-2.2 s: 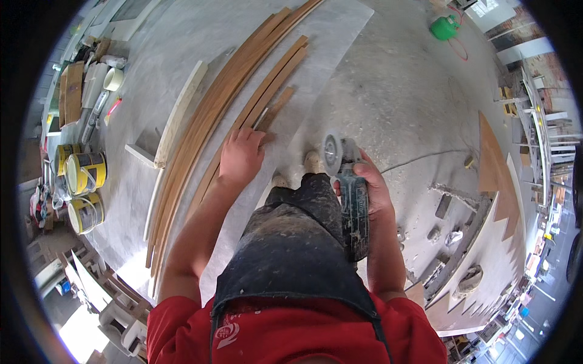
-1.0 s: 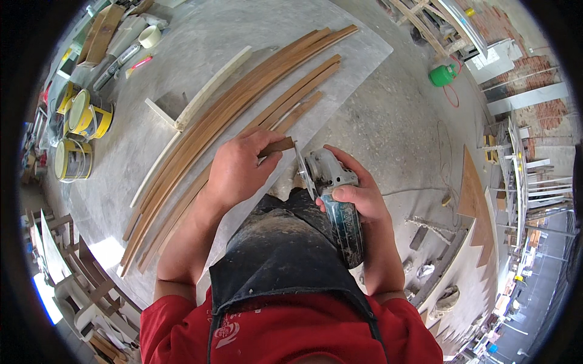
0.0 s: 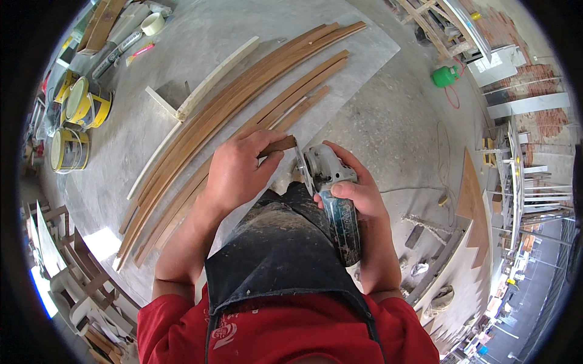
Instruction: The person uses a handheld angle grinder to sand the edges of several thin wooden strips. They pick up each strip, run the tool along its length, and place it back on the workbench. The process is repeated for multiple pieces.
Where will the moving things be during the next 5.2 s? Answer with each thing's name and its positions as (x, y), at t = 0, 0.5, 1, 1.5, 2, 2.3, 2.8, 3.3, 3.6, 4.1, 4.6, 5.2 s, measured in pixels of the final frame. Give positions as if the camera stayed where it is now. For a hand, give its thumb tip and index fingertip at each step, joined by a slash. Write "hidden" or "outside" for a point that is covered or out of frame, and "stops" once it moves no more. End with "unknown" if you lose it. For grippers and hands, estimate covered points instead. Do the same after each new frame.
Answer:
angle grinder: (335, 200) (334, 197) (337, 194) (332, 175) (299, 169) (296, 171) (316, 167) (284, 157) (294, 170) (313, 163) (283, 167) (303, 178)
short brown strip: (277, 146) (277, 144) (264, 131) (257, 146) (233, 146) (227, 142) (210, 142) (217, 142) (215, 144) (225, 153) (207, 143) (205, 160)
left hand: (277, 157)/(281, 135) (278, 155)/(282, 137) (260, 141)/(261, 124) (248, 143)/(251, 128) (239, 153)/(233, 137) (226, 149)/(219, 136) (196, 140)/(192, 126) (219, 147)/(218, 132) (204, 143)/(202, 129) (216, 153)/(210, 135) (200, 148)/(195, 132) (210, 168)/(211, 153)
right hand: (335, 190)/(325, 145) (332, 185)/(322, 145) (332, 173)/(328, 143) (319, 176)/(332, 120) (280, 183)/(289, 113) (282, 186)/(287, 119) (299, 169)/(311, 116) (268, 175)/(275, 101) (280, 183)/(284, 119) (297, 174)/(312, 108) (273, 186)/(273, 118) (306, 180)/(282, 121)

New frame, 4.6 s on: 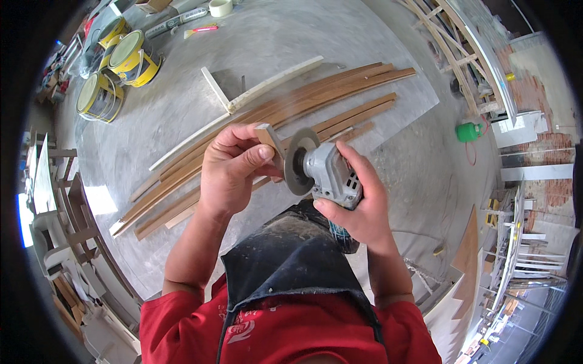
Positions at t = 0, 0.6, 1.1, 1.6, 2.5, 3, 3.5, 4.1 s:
angle grinder: (334, 189) (350, 203) (321, 199) (315, 195) (320, 200) (326, 206) (336, 200) (387, 220)
short brown strip: (272, 146) (253, 160) (229, 171) (224, 168) (228, 167) (232, 174) (214, 160) (206, 115)
left hand: (265, 149)/(263, 131) (262, 170)/(267, 155) (253, 175)/(254, 160) (247, 171)/(247, 155) (246, 172)/(247, 158) (244, 178)/(245, 167) (223, 163)/(225, 150) (207, 119)/(210, 113)
right hand: (319, 203)/(339, 144) (357, 207)/(341, 147) (324, 201)/(303, 144) (318, 198)/(296, 144) (314, 189)/(299, 146) (323, 208)/(302, 153) (329, 178)/(324, 146) (410, 195)/(406, 178)

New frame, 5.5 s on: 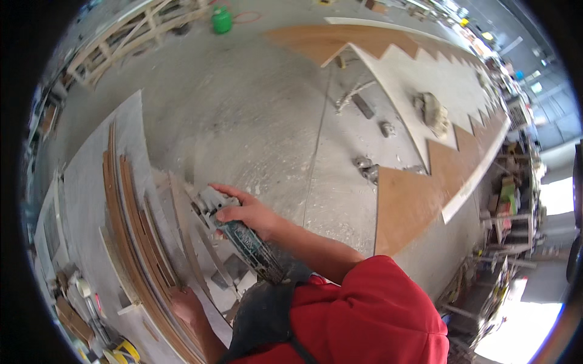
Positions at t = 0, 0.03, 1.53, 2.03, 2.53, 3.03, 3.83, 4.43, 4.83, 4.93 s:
angle grinder: (240, 237) (243, 242) (298, 330) (315, 353) outside outside outside (280, 338) outside outside
medium-length thin brown strip: (185, 246) (185, 242) outside outside stops
left hand: (184, 287)/(180, 289) (184, 288)/(179, 290) outside outside outside stops
right hand: (219, 216)/(210, 187) (224, 224)/(214, 193) (274, 334)/(255, 318) (298, 363)/(273, 345) outside outside outside (266, 342)/(238, 336) outside outside

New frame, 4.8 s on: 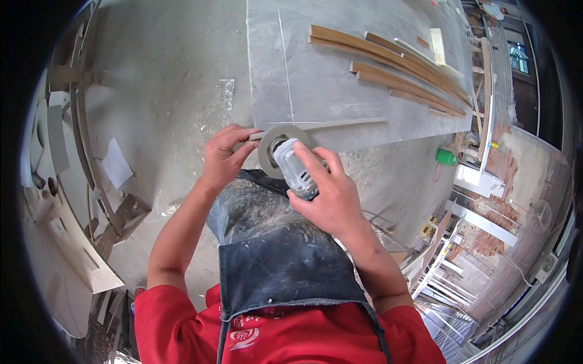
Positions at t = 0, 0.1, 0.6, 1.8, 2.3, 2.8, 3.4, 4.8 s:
angle grinder: (302, 177) (295, 174) (345, 172) (383, 215) (343, 216) (338, 209) stops
medium-length thin brown strip: (317, 125) (315, 124) (315, 125) (568, 243) (373, 137) (370, 132) (353, 123) (365, 130)
left hand: (256, 143)/(258, 130) (257, 142)/(259, 130) (257, 144)/(259, 132) (439, 120)/(450, 105) (329, 147)/(340, 144) (334, 150)/(347, 142) stops
right hand: (296, 192)/(299, 143) (290, 193)/(288, 142) (332, 174)/(349, 130) (395, 202)/(414, 192) (359, 205)/(355, 179) (349, 199)/(347, 172) (347, 195)/(347, 170) (346, 199)/(342, 171)

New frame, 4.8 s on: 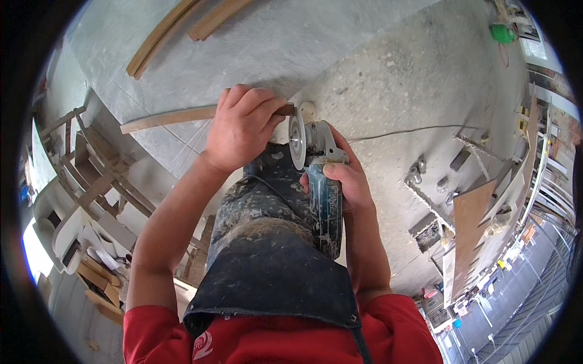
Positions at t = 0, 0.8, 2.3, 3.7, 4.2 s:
angle grinder: (323, 184) (321, 183) (399, 154) (447, 102) (449, 95)
medium-length thin brown strip: (208, 112) (211, 111) outside outside outside
medium-length thin brown strip: outside outside outside outside (265, 27)
left hand: (277, 120)/(283, 100) (274, 121)/(282, 102) (169, 37)/(170, 29) outside (282, 44)/(289, 43)
right hand: (325, 169)/(322, 126) (320, 167)/(316, 126) (428, 136)/(422, 118) (470, 92)/(454, 80) (478, 80)/(456, 67)

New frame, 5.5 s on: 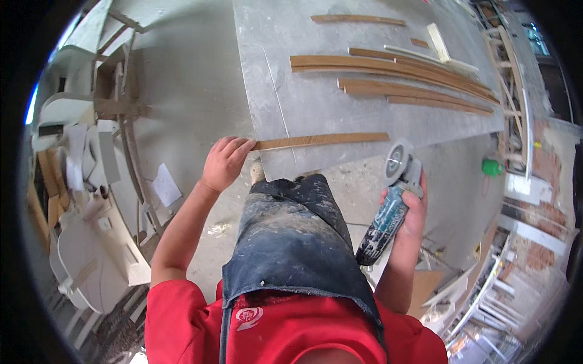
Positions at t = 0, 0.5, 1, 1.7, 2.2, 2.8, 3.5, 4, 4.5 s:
angle grinder: (390, 209) (322, 197) (292, 188) (398, 190) (324, 191) (325, 183) (403, 201) (399, 226) (357, 235)
medium-length thin brown strip: (317, 139) (314, 140) (308, 140) (314, 142) (309, 139) (308, 137) (300, 133) (402, 83) (346, 149)
left hand: (248, 152)/(255, 140) (270, 158)/(274, 147) (272, 159)/(275, 149) (261, 164)/(264, 153) (265, 164)/(266, 156) (267, 162)/(268, 155) (240, 154)/(245, 151) (316, 94)/(311, 72) (347, 171)/(356, 163)
right hand: (407, 193)/(415, 161) (313, 200)/(323, 158) (290, 202)/(284, 158) (391, 175)/(413, 149) (321, 200)/(328, 158) (320, 192)/(324, 148) (404, 181)/(430, 166) (410, 210)/(434, 199) (375, 220)/(372, 197)

